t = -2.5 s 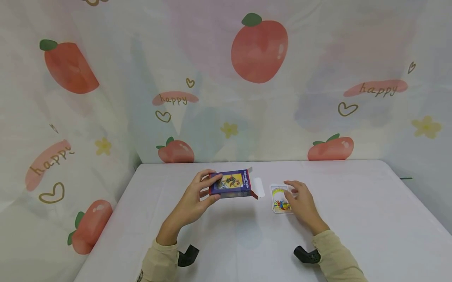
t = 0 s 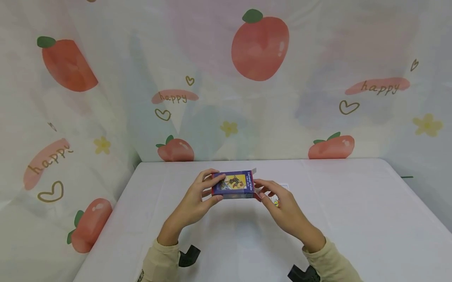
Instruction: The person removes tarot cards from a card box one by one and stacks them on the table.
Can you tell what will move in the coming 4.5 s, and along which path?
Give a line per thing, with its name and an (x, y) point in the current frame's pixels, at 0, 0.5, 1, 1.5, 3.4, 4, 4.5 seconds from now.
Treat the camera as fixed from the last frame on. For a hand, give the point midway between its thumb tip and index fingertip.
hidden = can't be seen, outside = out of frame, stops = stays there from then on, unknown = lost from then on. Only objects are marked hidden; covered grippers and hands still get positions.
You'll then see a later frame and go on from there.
tarot card with red-robed figure: hidden hidden hidden (259, 184) (260, 181) (267, 176) (271, 174)
right hand: (265, 187) (264, 189) (264, 190) (266, 188) (276, 180) (284, 176) (294, 170)

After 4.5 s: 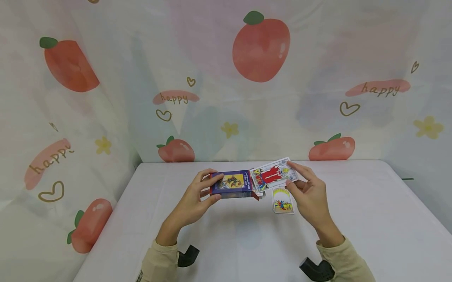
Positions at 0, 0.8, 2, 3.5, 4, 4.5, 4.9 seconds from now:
tarot card with red-robed figure: (271, 175) (284, 176) (291, 179) (286, 189) (285, 191) (285, 193) (285, 195)
right hand: (295, 171) (302, 171) (305, 169) (299, 178) (298, 181) (298, 183) (296, 185)

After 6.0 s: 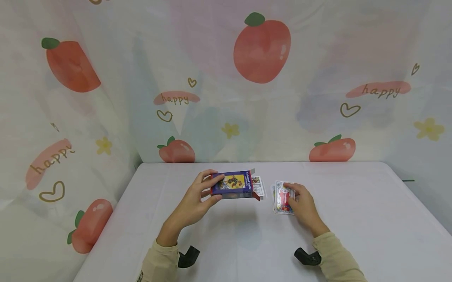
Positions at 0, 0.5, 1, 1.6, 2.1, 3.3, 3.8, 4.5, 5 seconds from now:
right hand: (295, 191) (294, 193) (293, 191) (287, 182) (277, 182) (267, 188) (266, 190) (273, 186) (280, 182)

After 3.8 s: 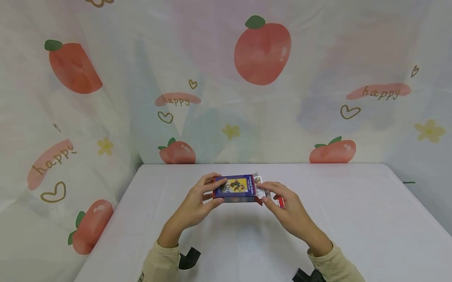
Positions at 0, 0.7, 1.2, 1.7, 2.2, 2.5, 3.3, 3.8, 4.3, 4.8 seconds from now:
white text card with yellow band: (259, 188) (261, 185) (263, 181) (270, 177) (281, 171) (284, 174) (287, 179) (288, 183) (290, 184) (285, 197)
right hand: (266, 191) (273, 187) (281, 183) (289, 179) (300, 172) (303, 171) (305, 171) (303, 176) (305, 178) (299, 189)

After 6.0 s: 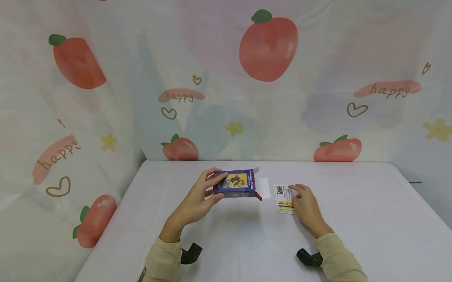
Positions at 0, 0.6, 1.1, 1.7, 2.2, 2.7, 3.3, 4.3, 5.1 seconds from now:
right hand: (299, 191) (298, 184) (292, 180) (284, 180) (274, 185) (272, 187) (269, 188) stops

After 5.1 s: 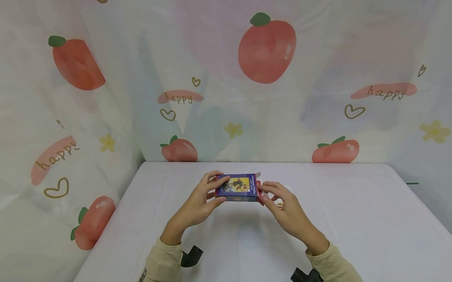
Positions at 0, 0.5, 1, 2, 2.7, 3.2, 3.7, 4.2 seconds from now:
red Emperor tarot card: (260, 188) (261, 186) (264, 185) (271, 179) (282, 180) (292, 178) (293, 182) (294, 184)
right hand: (267, 192) (269, 190) (274, 187) (290, 177) (299, 172) (309, 170) (308, 170) (307, 173)

